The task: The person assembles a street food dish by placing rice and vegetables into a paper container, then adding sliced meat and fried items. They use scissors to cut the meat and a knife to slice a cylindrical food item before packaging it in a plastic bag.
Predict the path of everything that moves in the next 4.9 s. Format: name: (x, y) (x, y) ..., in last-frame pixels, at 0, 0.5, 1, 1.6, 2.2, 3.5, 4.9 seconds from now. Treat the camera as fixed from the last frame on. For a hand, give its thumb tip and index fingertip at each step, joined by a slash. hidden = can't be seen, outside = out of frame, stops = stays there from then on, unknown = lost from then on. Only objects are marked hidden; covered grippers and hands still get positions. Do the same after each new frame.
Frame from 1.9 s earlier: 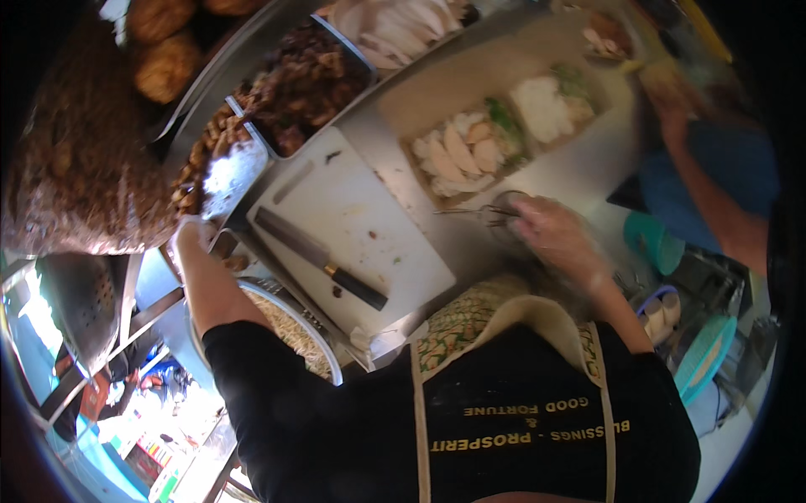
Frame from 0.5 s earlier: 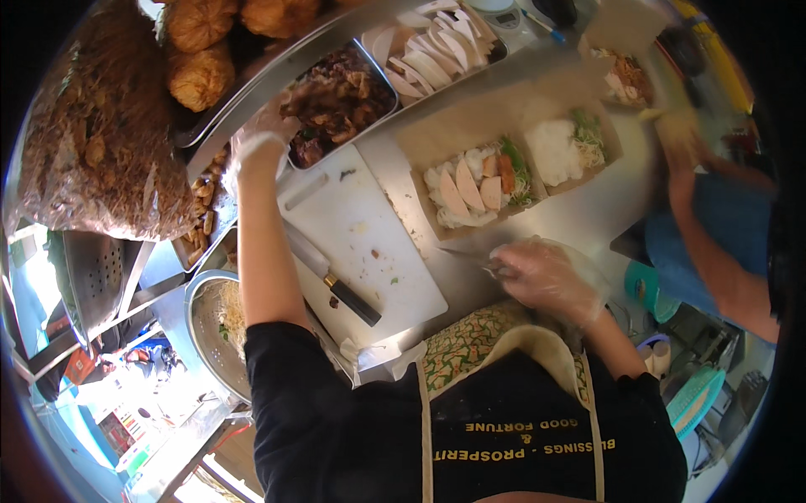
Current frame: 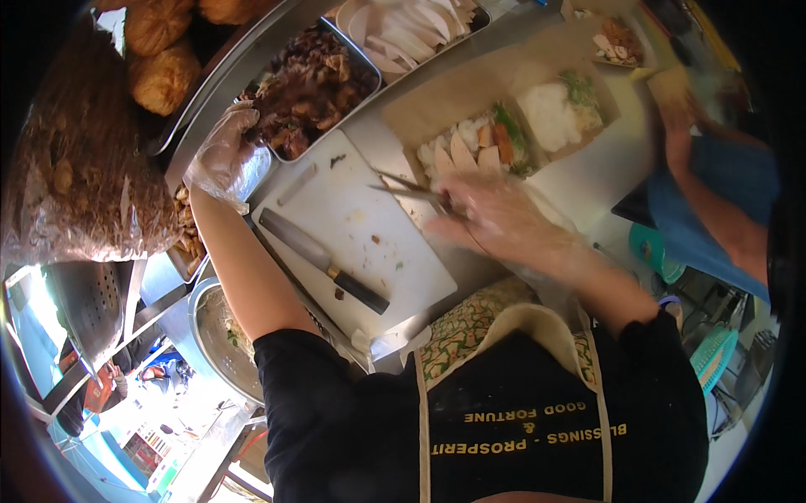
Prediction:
metal kitchen scissors: (426, 196) (314, 120) (321, 98) (300, 112) (304, 114) (297, 123) (308, 127)
piece of grilled meat: hidden (258, 149) (287, 125) (285, 122) (285, 126) (281, 130) (293, 142)
left hand: (249, 135)/(252, 108) (243, 132)/(253, 122) (265, 104)/(274, 105) (271, 123)/(274, 112) (273, 135)/(274, 123) (266, 146)/(258, 123) (281, 142)/(279, 125)
right hand: (429, 226)/(449, 196) (314, 156)/(369, 118) (306, 123)/(366, 111) (293, 142)/(349, 122) (293, 141)/(348, 127) (289, 137)/(344, 153) (305, 158)/(340, 125)

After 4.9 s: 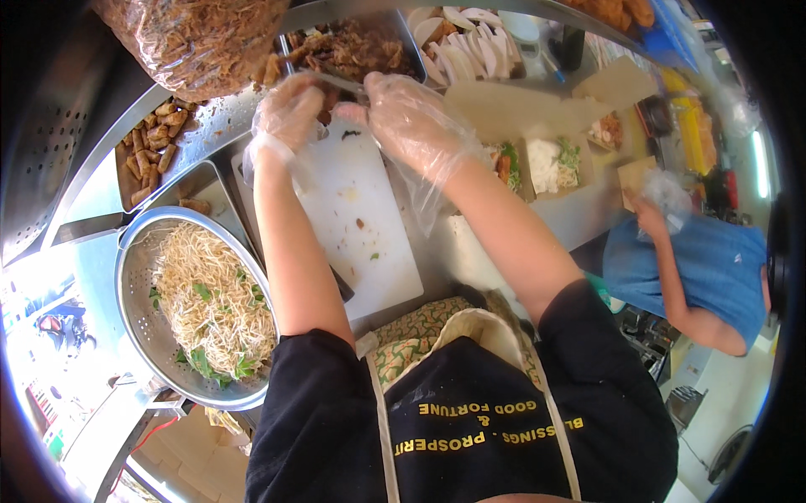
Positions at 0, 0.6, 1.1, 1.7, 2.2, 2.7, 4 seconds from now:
metal kitchen scissors: (355, 88) (351, 99) (361, 94) (421, 173) (386, 107) (361, 95) (520, 220)
piece of grilled meat: (322, 98) (306, 82) (314, 73) (346, 116) (312, 78) (308, 81) hidden
left hand: (316, 90)/(315, 77) (314, 92)/(312, 76) (307, 76)/(305, 72) (346, 130)/(332, 101) (321, 87)/(312, 61) (312, 88)/(310, 77) (495, 180)/(502, 164)
right hand: (341, 113)/(381, 101) (340, 128)/(380, 109) (349, 111)/(384, 122) (420, 192)/(432, 199) (380, 106)/(387, 142) (359, 96)/(367, 126) (516, 218)/(519, 240)

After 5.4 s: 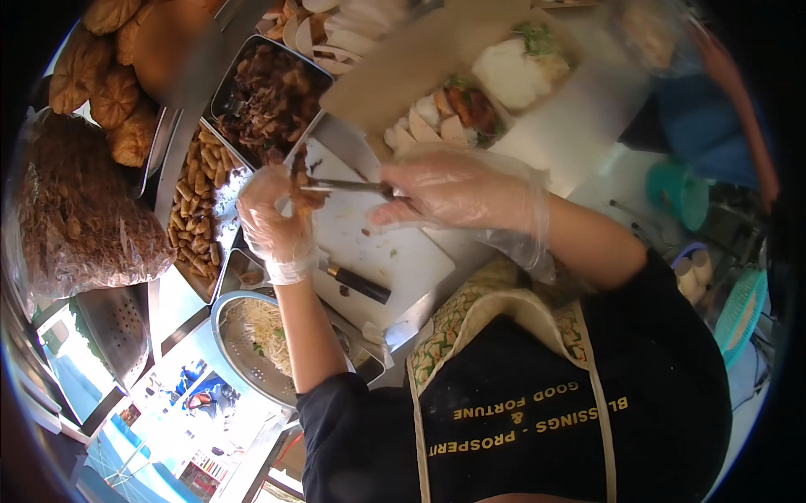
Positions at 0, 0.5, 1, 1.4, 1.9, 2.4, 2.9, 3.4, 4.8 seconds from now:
metal kitchen scissors: (371, 189) (349, 161) (288, 145) (270, 152) (279, 159) (282, 160) (287, 158) (287, 155) (285, 152)
piece of grilled meat: (302, 182) (286, 166) (253, 158) (240, 166) (241, 172) (253, 171) (259, 176) (259, 169) (262, 167)
left hand: (298, 180)/(285, 170) (289, 178)/(288, 159) (265, 162)/(255, 148) (264, 163)/(248, 150) (234, 172)/(244, 160) (232, 169)/(248, 154) (240, 167)/(256, 154) (237, 166)/(252, 158) (245, 161)/(256, 154)
right hand: (380, 226)/(406, 189) (365, 198)/(382, 151) (295, 172)/(316, 136) (275, 178)/(298, 144) (290, 187)/(302, 149) (297, 186)/(308, 147) (305, 176)/(313, 144) (291, 179)/(312, 143) (288, 173)/(303, 142)

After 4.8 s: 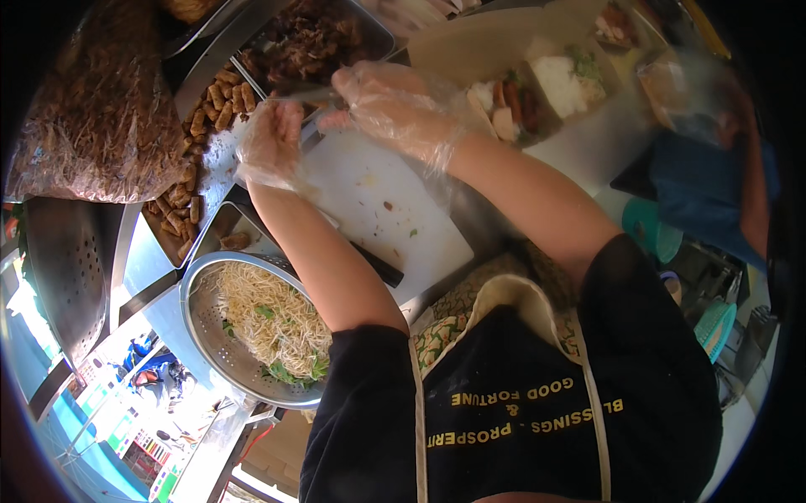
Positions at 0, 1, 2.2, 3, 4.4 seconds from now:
metal kitchen scissors: (327, 96) (452, 159) (543, 160) (460, 217) (452, 213)
piece of grilled meat: (287, 111) (447, 124) (520, 120) (529, 124) hidden
left hand: (263, 103)/(275, 100) (388, 139)/(386, 130) (496, 132)/(485, 125) (416, 141)/(420, 113) (220, 182)/(171, 154)
right hand: (327, 119)/(350, 91) (481, 159)/(462, 199) (544, 170)/(558, 174) (480, 231)/(483, 218) unknown

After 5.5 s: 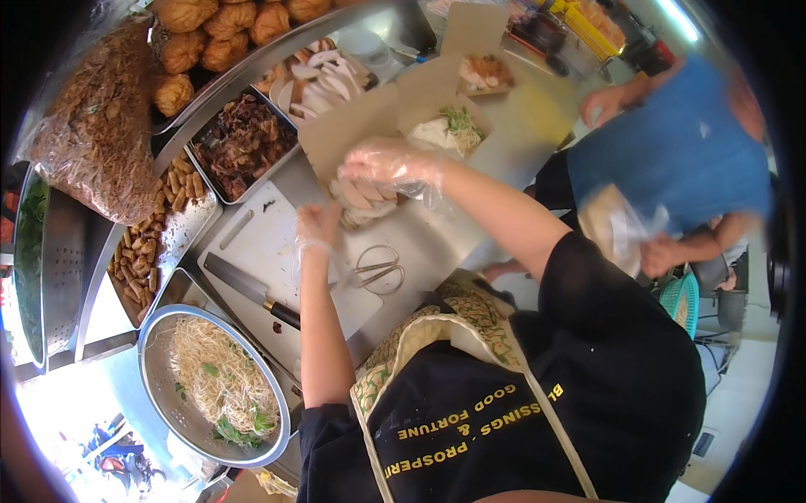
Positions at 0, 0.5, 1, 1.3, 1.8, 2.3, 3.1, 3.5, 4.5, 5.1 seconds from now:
metal kitchen scissors: (365, 273) (365, 273) (365, 273) (365, 273) (365, 273) (365, 273) (342, 265) (344, 291) outside (370, 478)
paper box with rice sheets and sliced sausage: (363, 191) (370, 184) (343, 201) (412, 156) (530, 116) stops
paper box with rice sheets and greens: (447, 133) (447, 133) (461, 179) (479, 188) (482, 173) (403, 170) (381, 197) stops
handful of fried shallots: (356, 174) (504, 104) (504, 104) (504, 104) (504, 104) (504, 104) (504, 104) hidden hidden hidden
left hand: (334, 205)/(317, 212) (327, 204)/(315, 216) (306, 216)/(296, 222) (389, 159)/(375, 163) (445, 115)/(443, 121) (263, 217)/(251, 208) (327, 292)/(324, 292) (325, 419)/(320, 421) outside outside
right hand: (343, 172)/(351, 166) (403, 131)/(396, 125) (444, 238)/(447, 224) (455, 247)/(458, 238) (452, 215)/(451, 203) (348, 203)/(349, 187) (361, 264)/(340, 256) (357, 301)/(342, 285) (364, 497)/(356, 500) (378, 473)/(370, 475)

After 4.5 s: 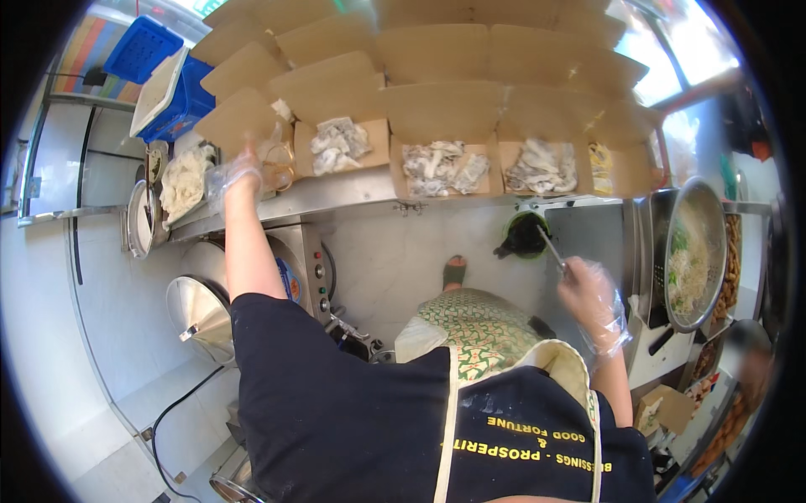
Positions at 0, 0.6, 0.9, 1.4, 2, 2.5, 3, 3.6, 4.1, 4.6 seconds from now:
metal kitchen scissors: (560, 262) (544, 287) (536, 285) (533, 288) (655, 423) (659, 436) (635, 469) (640, 449) (636, 447) (632, 448)
paper box with plain white rice sheets: (262, 163) (262, 163) (262, 163) (265, 181) (561, 342) (676, 379) (670, 406) (678, 426) stops
gold-handled scissors with clear plastic glove: (271, 163) (172, 163) (185, 168) (177, 183) hidden hidden hidden hidden hidden hidden
small piece of white rice sheet: hidden hidden hidden hidden hidden hidden hidden hidden (668, 402) (690, 397)
left hand: (266, 173)/(250, 140) (174, 157)/(170, 146) (206, 182)/(201, 177) (217, 214)/(222, 209) (523, 265)/(516, 233) (680, 338)/(676, 333) (673, 370)/(672, 362) (663, 407)/(668, 403) (662, 411)/(665, 405) (686, 407)/(684, 396)
right hand: (566, 285)/(568, 271) (547, 304)/(550, 292) (540, 302)/(544, 292) (535, 303)/(539, 294) (644, 426)/(647, 425) (655, 435)/(655, 436) (632, 466)/(632, 468) (635, 448)/(638, 450) (631, 448)/(633, 449) (629, 447)/(630, 448)

